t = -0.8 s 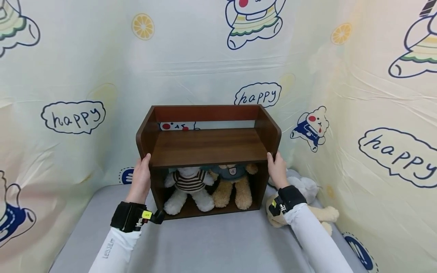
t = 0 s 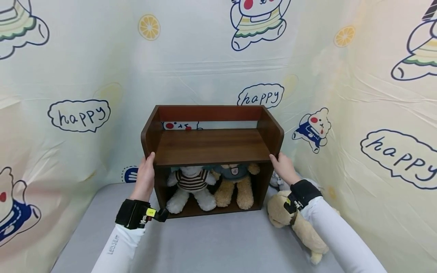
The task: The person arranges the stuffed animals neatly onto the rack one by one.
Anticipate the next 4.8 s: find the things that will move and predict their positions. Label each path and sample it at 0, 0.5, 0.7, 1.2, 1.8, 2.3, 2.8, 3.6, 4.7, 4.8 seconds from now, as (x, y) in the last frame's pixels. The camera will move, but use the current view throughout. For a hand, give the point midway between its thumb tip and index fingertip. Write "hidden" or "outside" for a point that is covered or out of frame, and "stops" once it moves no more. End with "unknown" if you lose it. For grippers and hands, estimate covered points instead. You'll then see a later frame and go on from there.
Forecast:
right hand: (267, 157) (268, 158) (268, 160) (268, 166) (275, 176) (277, 186) (279, 192) (279, 202) (276, 206) (276, 206)

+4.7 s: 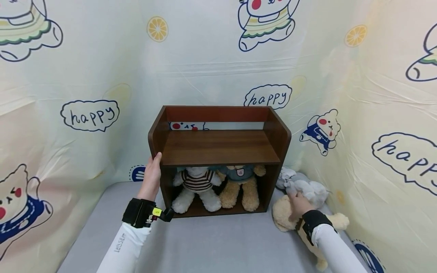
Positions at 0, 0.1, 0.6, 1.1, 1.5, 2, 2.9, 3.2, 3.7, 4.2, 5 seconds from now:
beige plush dog: (300, 227) (300, 227) (299, 228) (298, 229) (298, 230) (297, 232) (294, 236) (294, 237) (293, 240) (293, 243) (292, 244)
right hand: (282, 208) (282, 208) (282, 212) (280, 212) (279, 215) (278, 214) (276, 220) (278, 220) (279, 223) (280, 237) (281, 240)

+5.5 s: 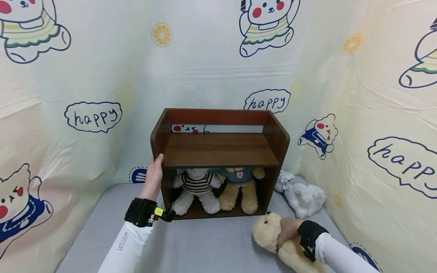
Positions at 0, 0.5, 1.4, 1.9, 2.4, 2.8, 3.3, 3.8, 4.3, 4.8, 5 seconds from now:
beige plush dog: (287, 245) (280, 237) (272, 231) (268, 226) (265, 221) (261, 212) (256, 199) (251, 183) (247, 166) (240, 152) (235, 145)
right hand: (275, 241) (269, 232) (263, 228) (258, 220) (254, 212) (254, 204) (249, 189) (248, 174) (244, 158) (236, 145) (231, 139)

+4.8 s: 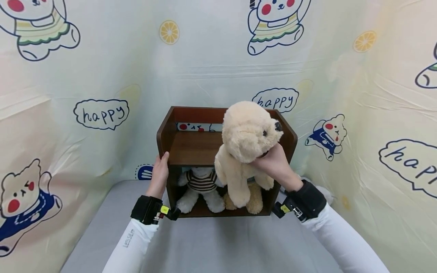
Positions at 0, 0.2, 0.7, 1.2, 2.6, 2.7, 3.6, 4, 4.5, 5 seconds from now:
beige plush dog: (247, 152) (242, 145) (230, 129) (221, 124) (209, 125) (207, 125) (196, 120) stops
right hand: (243, 145) (238, 139) (225, 126) (216, 120) (206, 125) (205, 126) (197, 134) (194, 136) (196, 139) (200, 146)

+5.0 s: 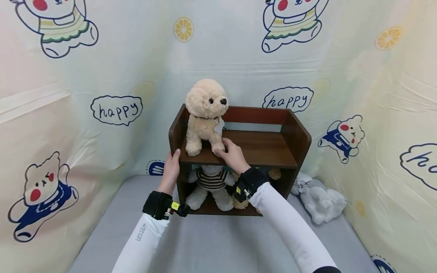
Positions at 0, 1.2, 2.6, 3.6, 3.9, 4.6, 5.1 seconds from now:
right hand: (211, 144) (224, 170) (259, 206) (285, 200) (293, 195) (303, 186) (308, 184)

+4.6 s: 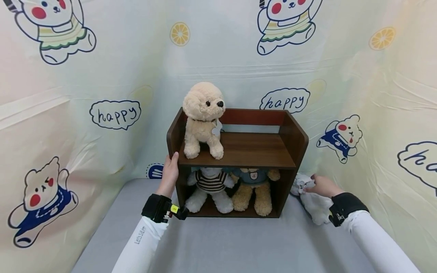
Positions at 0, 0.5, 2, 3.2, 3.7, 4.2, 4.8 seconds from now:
right hand: (302, 186) (307, 184) (312, 195) (315, 198) (315, 202) (316, 204) (312, 207)

